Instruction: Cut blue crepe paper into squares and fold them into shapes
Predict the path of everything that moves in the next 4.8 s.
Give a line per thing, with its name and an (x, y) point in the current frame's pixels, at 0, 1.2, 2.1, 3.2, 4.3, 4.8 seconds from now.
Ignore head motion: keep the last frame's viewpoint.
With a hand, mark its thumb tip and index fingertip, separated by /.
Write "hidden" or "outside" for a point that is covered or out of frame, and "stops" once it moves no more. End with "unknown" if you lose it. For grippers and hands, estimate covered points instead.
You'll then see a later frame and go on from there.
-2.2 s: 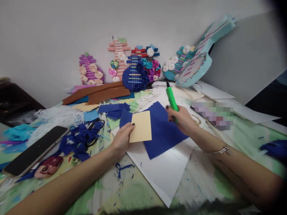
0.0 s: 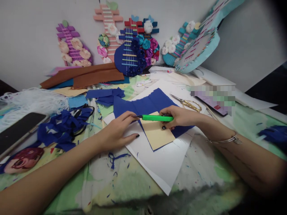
right hand: (164, 129)/(164, 124) (162, 129)/(158, 120) (163, 129)/(159, 122) stops

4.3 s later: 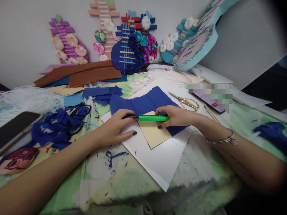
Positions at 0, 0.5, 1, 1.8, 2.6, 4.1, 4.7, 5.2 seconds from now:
green utility knife: (153, 118) (153, 118) (153, 118) (153, 118) (153, 119) (162, 101) (216, 48) (197, 84)
left hand: (135, 132)/(138, 121) (135, 132)/(138, 121) (134, 132)/(138, 121) (134, 132)/(138, 121) (134, 131)/(138, 122) (134, 132)/(141, 120) (134, 131)/(141, 120) (134, 131)/(144, 121)
right hand: (160, 127)/(158, 120) (160, 127)/(158, 120) (160, 127)/(158, 120) (160, 127)/(158, 120) (160, 128)/(157, 119) (163, 106)/(163, 107) (213, 65)/(202, 66) (193, 82)/(186, 80)

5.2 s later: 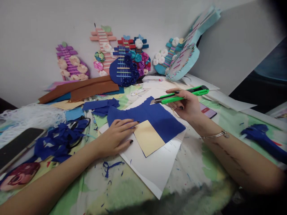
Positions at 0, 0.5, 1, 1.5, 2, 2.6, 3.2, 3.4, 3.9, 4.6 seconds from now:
green utility knife: (180, 96) (169, 101) (170, 109) (169, 110) (172, 120) (170, 120) (171, 121) stops
left hand: (130, 141)/(139, 131) (140, 147)/(147, 131) (142, 147)/(148, 129) (141, 147)/(152, 133) (140, 148)/(152, 133) (140, 150)/(152, 133) (138, 148)/(152, 133) stops
right hand: (177, 94)/(171, 93) (162, 100)/(157, 97) (159, 109)/(156, 105) (159, 111)/(154, 106) (158, 120)/(152, 114) (159, 121)/(151, 115) (160, 121)/(153, 117) stops

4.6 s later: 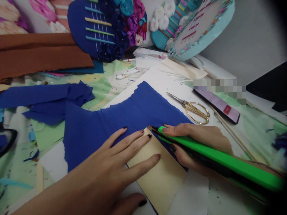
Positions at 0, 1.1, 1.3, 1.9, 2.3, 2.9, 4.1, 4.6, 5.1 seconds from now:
green utility knife: (212, 158) (218, 158) (214, 159) (215, 162) (218, 167) (220, 172) (222, 177) stops
right hand: (176, 141)/(166, 136) (179, 143)/(168, 137) (178, 143)/(167, 137) (178, 146)/(167, 140) (178, 148)/(168, 142) (176, 149)/(169, 141) (178, 152)/(170, 145) (177, 153)/(172, 145) (178, 155)/(173, 146)

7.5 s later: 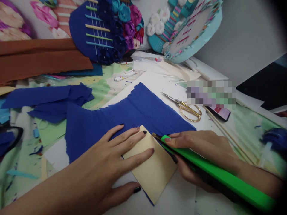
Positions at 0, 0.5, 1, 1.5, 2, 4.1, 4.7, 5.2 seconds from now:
green utility knife: (211, 170) (212, 171) (214, 173) (215, 172) (216, 172) hidden (228, 169) (219, 169)
left hand: (131, 178)/(155, 152) (132, 178)/(155, 153) (132, 177)/(155, 153) (132, 177)/(155, 152) (131, 177)/(154, 153) (132, 177)/(155, 153) (135, 180)/(157, 154) (135, 184)/(158, 156)
right hand: (174, 153)/(169, 142) (177, 155)/(172, 148) (183, 156)/(176, 151) (187, 157)/(178, 152) (188, 159)/(180, 152) unknown

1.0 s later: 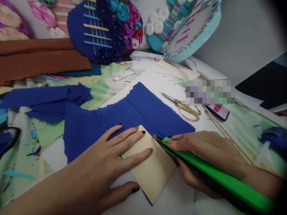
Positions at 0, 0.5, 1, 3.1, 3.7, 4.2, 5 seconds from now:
green utility knife: (212, 172) (213, 171) (215, 171) hidden (227, 168) (218, 168) (218, 173)
left hand: (130, 177)/(153, 152) (131, 177)/(154, 152) (130, 177)/(153, 152) (130, 177)/(153, 152) (133, 180)/(156, 154) (134, 184)/(157, 155) (136, 189)/(161, 155)

